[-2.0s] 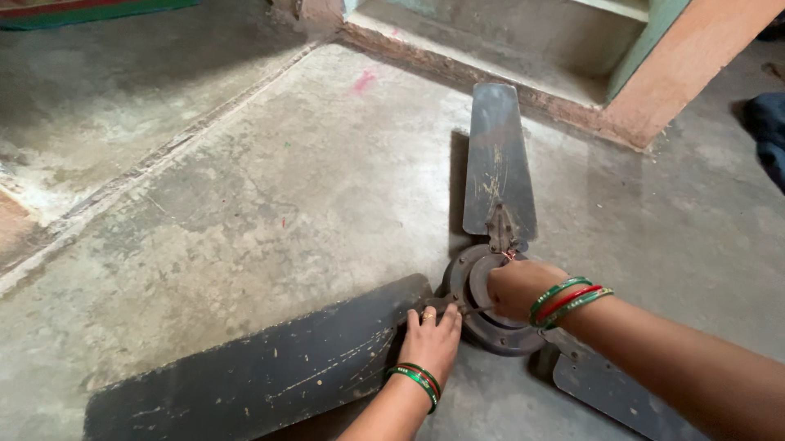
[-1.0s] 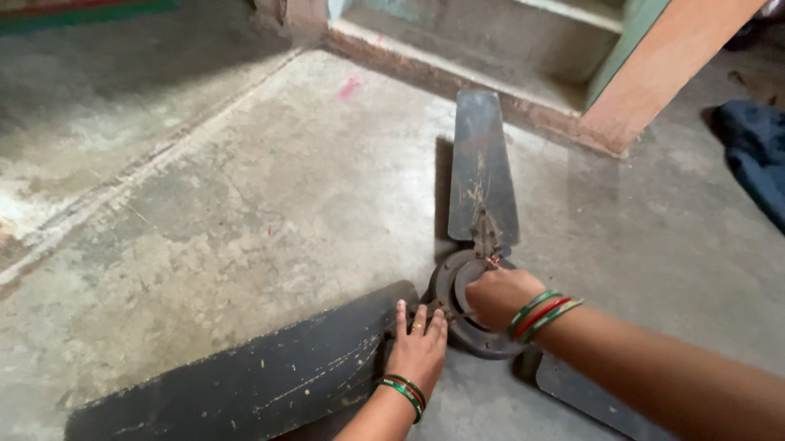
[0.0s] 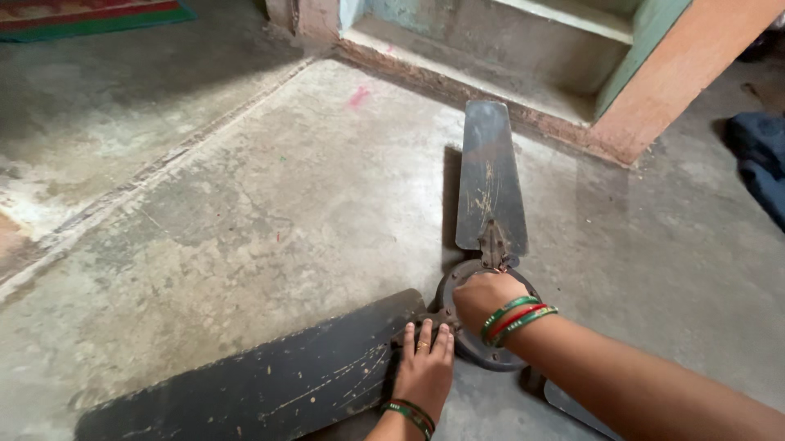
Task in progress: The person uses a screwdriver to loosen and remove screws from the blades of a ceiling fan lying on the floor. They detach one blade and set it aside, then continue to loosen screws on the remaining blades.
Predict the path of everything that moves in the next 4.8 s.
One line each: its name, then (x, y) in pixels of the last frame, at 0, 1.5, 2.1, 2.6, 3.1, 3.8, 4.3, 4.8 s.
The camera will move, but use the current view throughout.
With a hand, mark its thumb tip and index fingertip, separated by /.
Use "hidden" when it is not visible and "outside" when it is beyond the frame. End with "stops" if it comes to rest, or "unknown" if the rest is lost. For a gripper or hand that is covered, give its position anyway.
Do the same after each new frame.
blue-handled screwdriver: (460, 327) (492, 326) (488, 315) (481, 318) (488, 317) (494, 320) (494, 319) (495, 311)
left hand: (443, 362)/(447, 331) (485, 353)/(488, 320) (481, 325)/(490, 305) (488, 319)/(489, 306) (494, 323)/(494, 300) (497, 328)/(496, 308) (474, 313)/(493, 306) (486, 322)/(486, 309)
right hand: (476, 312)/(478, 312) (486, 329)/(505, 304) (484, 320)/(500, 310) (496, 308)/(505, 293) (509, 316)/(503, 300) (516, 319)/(509, 302) (529, 332)/(507, 313) (518, 319)/(519, 296)

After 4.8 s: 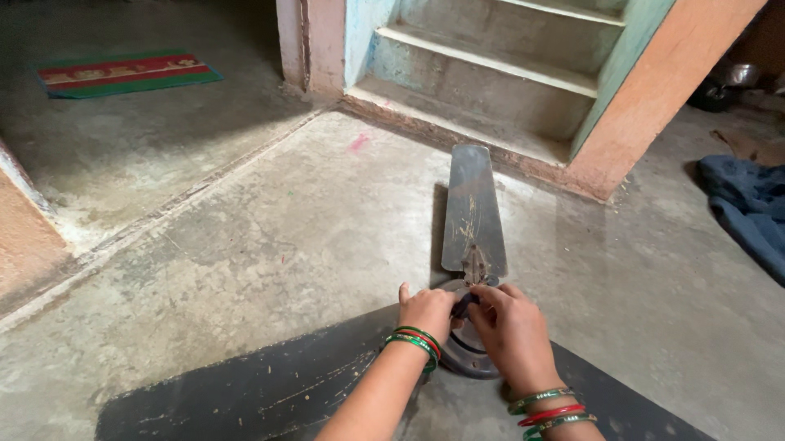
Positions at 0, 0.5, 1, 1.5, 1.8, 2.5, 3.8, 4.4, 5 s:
left hand: (456, 321)/(457, 310) (463, 327)/(468, 299) (459, 328)/(467, 312) (466, 325)/(460, 311) (470, 328)/(462, 312) (465, 320)/(470, 298) (472, 320)/(466, 296) (467, 312)/(461, 293) (464, 309)/(474, 284)
right hand: (472, 309)/(474, 290) (475, 307)/(472, 293) (478, 317)/(476, 302) (473, 316)/(479, 305) (471, 309)/(478, 306) (478, 312)/(472, 298) (475, 305)/(472, 289) stops

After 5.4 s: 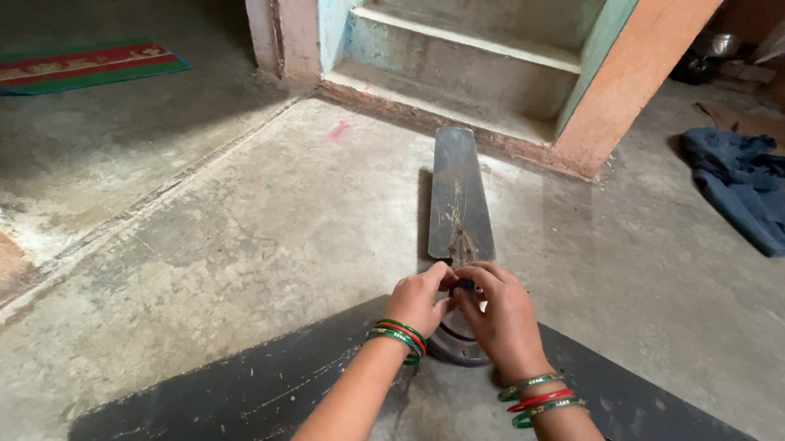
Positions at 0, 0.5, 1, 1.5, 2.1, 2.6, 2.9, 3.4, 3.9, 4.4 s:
blue-handled screwdriver: (454, 287) (453, 295) (446, 301) (452, 295) (451, 295) (449, 298) (451, 294) (452, 296) stops
left hand: (455, 300)/(450, 278) (453, 305)/(459, 283) (456, 309)/(449, 291) (452, 309)/(453, 283) (453, 306)/(457, 282) (457, 309)/(455, 280) (450, 306)/(454, 281) (450, 310)/(454, 288) stops

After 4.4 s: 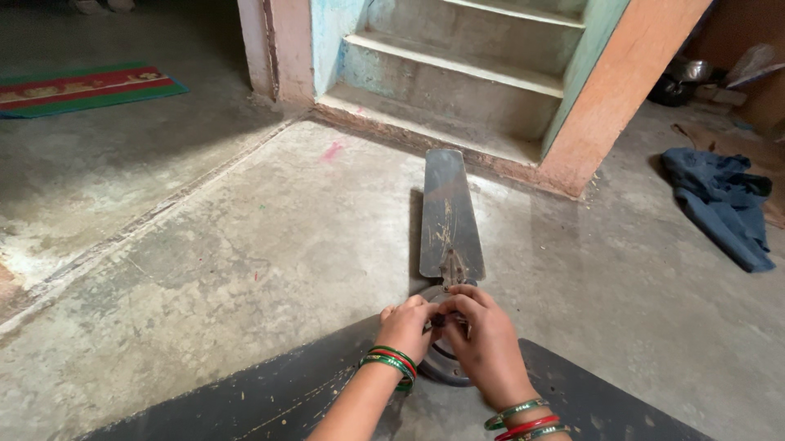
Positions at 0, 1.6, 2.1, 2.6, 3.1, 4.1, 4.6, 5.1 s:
blue-handled screwdriver: (438, 321) (446, 326) (452, 334) (473, 412) hidden hidden hidden hidden
left hand: (440, 331)/(442, 313) (444, 343)/(440, 322) (441, 349)/(436, 327) (406, 407)/(405, 364) (407, 393)/(407, 366) stops
right hand: (449, 320)/(448, 308) (453, 324)/(456, 308) (467, 334)/(468, 314) (509, 389)/(510, 388) (475, 428)/(475, 419) (415, 347)/(421, 345) (443, 333)/(430, 337) (421, 357)/(420, 352)

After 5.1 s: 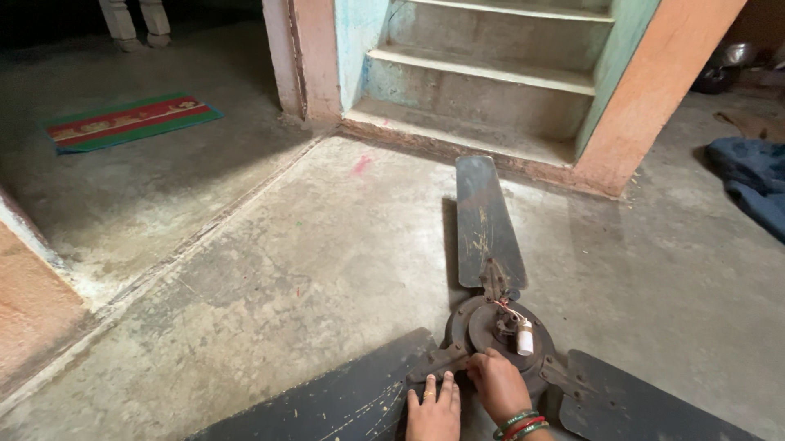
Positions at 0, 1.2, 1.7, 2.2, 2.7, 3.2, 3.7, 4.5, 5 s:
blue-handled screwdriver: hidden outside outside outside (523, 371) (502, 354) (475, 338) (466, 327) (459, 322)
left hand: (454, 409)/(452, 385) outside outside outside/(460, 437) (454, 415)/(449, 374) (449, 388)/(448, 362) (449, 368)/(442, 352) (453, 375)/(452, 361) (451, 376)/(450, 363)
right hand: (472, 372)/(470, 367) outside outside outside (541, 391)/(532, 366) (519, 368)/(506, 345) (480, 332)/(496, 328) (480, 320)/(489, 318) (474, 315)/(457, 303)

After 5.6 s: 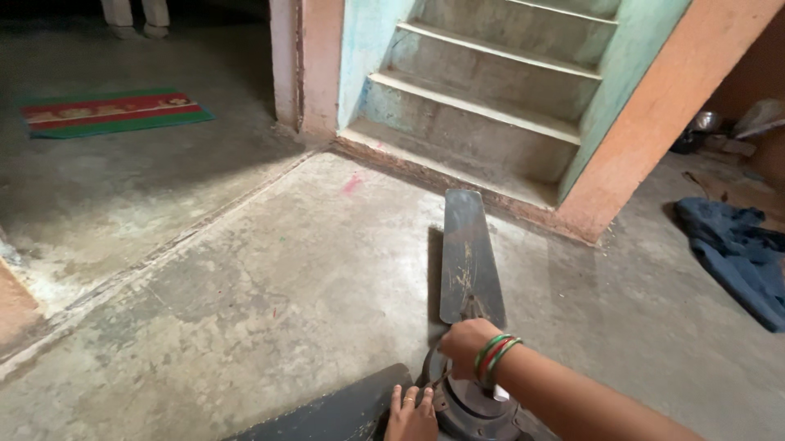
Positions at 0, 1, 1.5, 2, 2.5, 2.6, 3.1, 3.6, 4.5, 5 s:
blue-handled screwdriver: (444, 372) (454, 370) (435, 380) (452, 361) (475, 368) (474, 368) (467, 365) (468, 363) (466, 368) (470, 370)
left hand: (433, 406)/(428, 397) (433, 410)/(428, 394) (432, 416)/(427, 400) (435, 426)/(428, 419) (430, 421)/(427, 407) (431, 421)/(427, 413) (431, 421)/(425, 411) (432, 426)/(427, 414) (430, 422)/(427, 402) (429, 421)/(426, 406)
right hand: (459, 372)/(460, 360) (456, 366)/(477, 350) (441, 370)/(456, 366) (458, 337)/(465, 335) (487, 353)/(487, 347) (484, 352)/(485, 348) (467, 347)/(483, 352) (466, 344)/(486, 349) (475, 363)/(476, 355) (479, 376)/(465, 350)

